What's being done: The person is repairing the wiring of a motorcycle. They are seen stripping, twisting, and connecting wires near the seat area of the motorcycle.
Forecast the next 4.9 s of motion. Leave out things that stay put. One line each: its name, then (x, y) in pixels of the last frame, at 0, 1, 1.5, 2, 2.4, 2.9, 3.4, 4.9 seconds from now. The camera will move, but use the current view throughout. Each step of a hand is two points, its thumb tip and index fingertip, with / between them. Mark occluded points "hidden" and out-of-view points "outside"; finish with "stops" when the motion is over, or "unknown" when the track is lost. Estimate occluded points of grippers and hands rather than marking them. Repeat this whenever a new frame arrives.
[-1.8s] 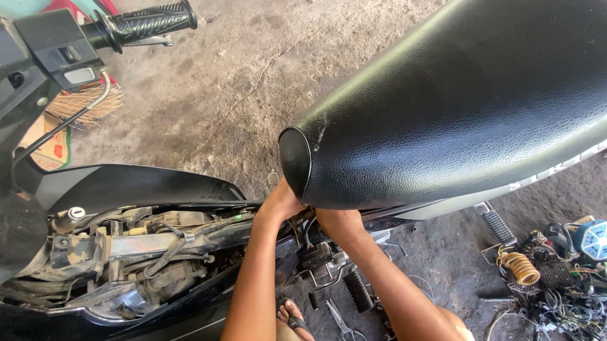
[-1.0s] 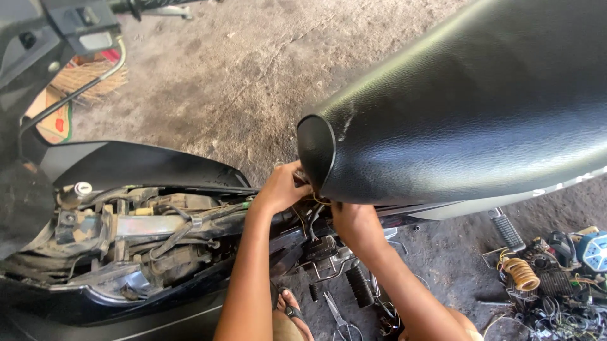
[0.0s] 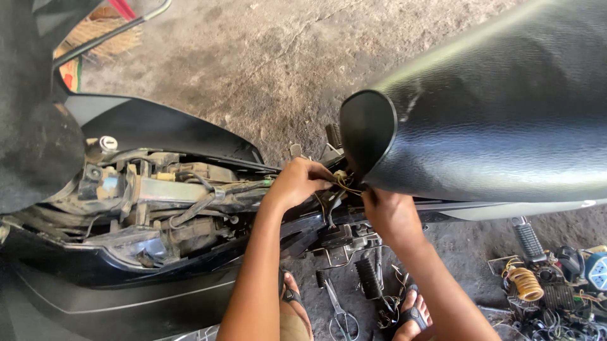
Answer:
wire bundle with white plastic connector: (342, 182) (347, 184) (347, 183) (347, 177) (347, 173) stops
left hand: (327, 186)/(331, 177) (327, 190)/(332, 185) (339, 185)/(338, 171) (338, 169)/(338, 164) (341, 163)/(338, 158) (343, 160)/(342, 153) (345, 160)/(345, 148) (343, 169)/(339, 133)
right hand: (366, 192)/(368, 180) (365, 206)/(364, 191) (360, 196)/(364, 185) (368, 201)/(364, 187) (366, 195)/(370, 187) (368, 180)/(369, 168) (362, 169)/(367, 163) (363, 169)/(364, 166)

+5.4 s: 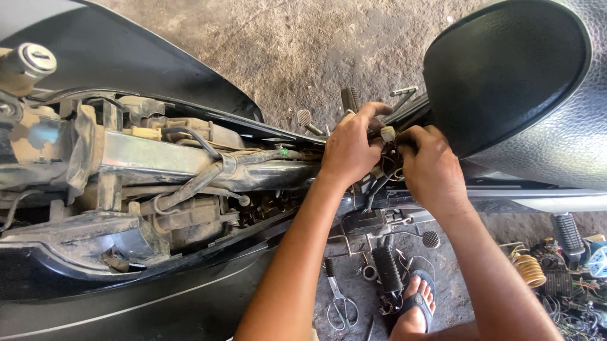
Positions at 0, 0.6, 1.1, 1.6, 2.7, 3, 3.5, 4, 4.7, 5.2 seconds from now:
left hand: (380, 138)/(385, 108) (384, 142)/(382, 102) (379, 137)/(375, 99) (375, 141)/(382, 94) (374, 142)/(380, 87) (377, 139)/(379, 88) (376, 137)/(386, 114) (382, 141)/(385, 127) (394, 133)/(379, 132) (396, 136)/(380, 135)
right hand: (405, 147)/(404, 139) (406, 145)/(404, 141) (405, 145)/(406, 138) (411, 141)/(406, 135) (408, 140)/(407, 137) (406, 143)/(410, 135) (408, 145)/(409, 138) (412, 149)/(420, 143) (399, 153)/(400, 149) (390, 159)/(393, 150)

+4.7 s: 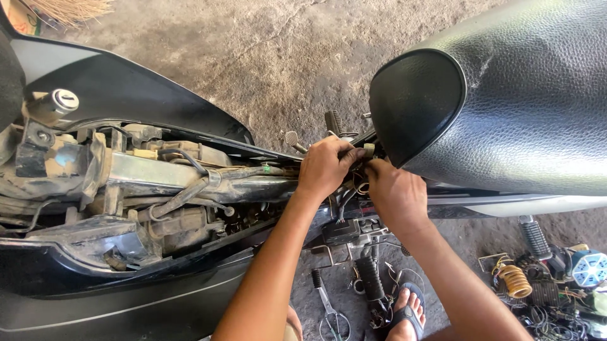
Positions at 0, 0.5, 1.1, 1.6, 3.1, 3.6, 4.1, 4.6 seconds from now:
left hand: (364, 152)/(353, 151) (366, 154)/(355, 154) (351, 164)/(352, 157) (360, 166)/(365, 149) (368, 150)/(364, 139) (362, 149)/(359, 141) (359, 160)/(354, 133) (363, 158)/(351, 125)
right hand: (370, 169)/(371, 166) (365, 174)/(369, 166) (368, 173)/(369, 163) (373, 171)/(373, 169) (369, 176)/(371, 166) (374, 167)/(374, 147) (374, 154)/(376, 154) (373, 154)/(376, 151)

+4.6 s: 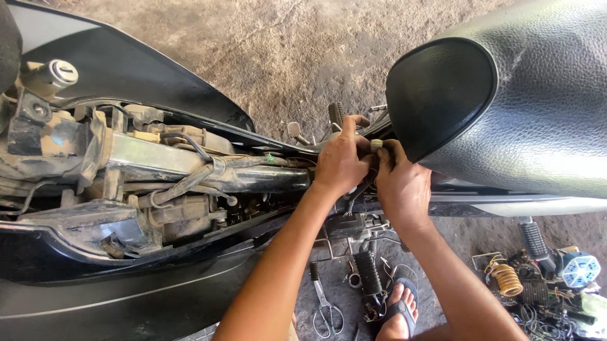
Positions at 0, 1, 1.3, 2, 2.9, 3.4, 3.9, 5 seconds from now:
left hand: (371, 153)/(361, 118) (367, 151)/(358, 121) (360, 152)/(358, 119) (366, 153)/(369, 105) (366, 155)/(355, 95) (371, 157)/(363, 106) (366, 157)/(354, 98) (370, 146)/(351, 109)
right hand: (383, 148)/(386, 146) (377, 161)/(386, 164) (370, 161)/(388, 161) (377, 161)/(386, 153) (380, 162)/(387, 164) (380, 163)/(385, 160) (380, 165)/(388, 162) (379, 161)/(380, 155)

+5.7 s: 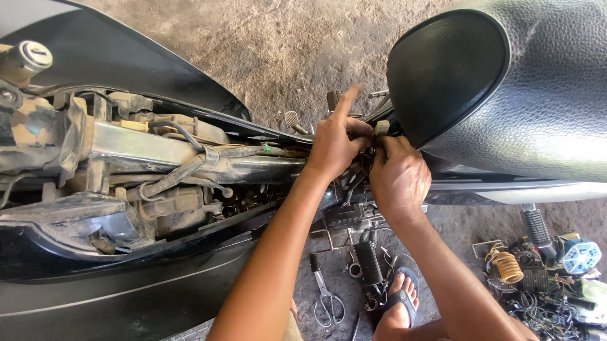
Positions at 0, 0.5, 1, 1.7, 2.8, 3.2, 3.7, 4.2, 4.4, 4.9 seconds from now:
left hand: (367, 141)/(362, 86) (355, 136)/(364, 87) (356, 145)/(354, 113) (365, 143)/(350, 128) (368, 135)/(350, 113) (372, 138)/(351, 107) (372, 134)/(349, 115) (371, 137)/(348, 115) (371, 138)/(348, 114) (370, 136)/(352, 111)

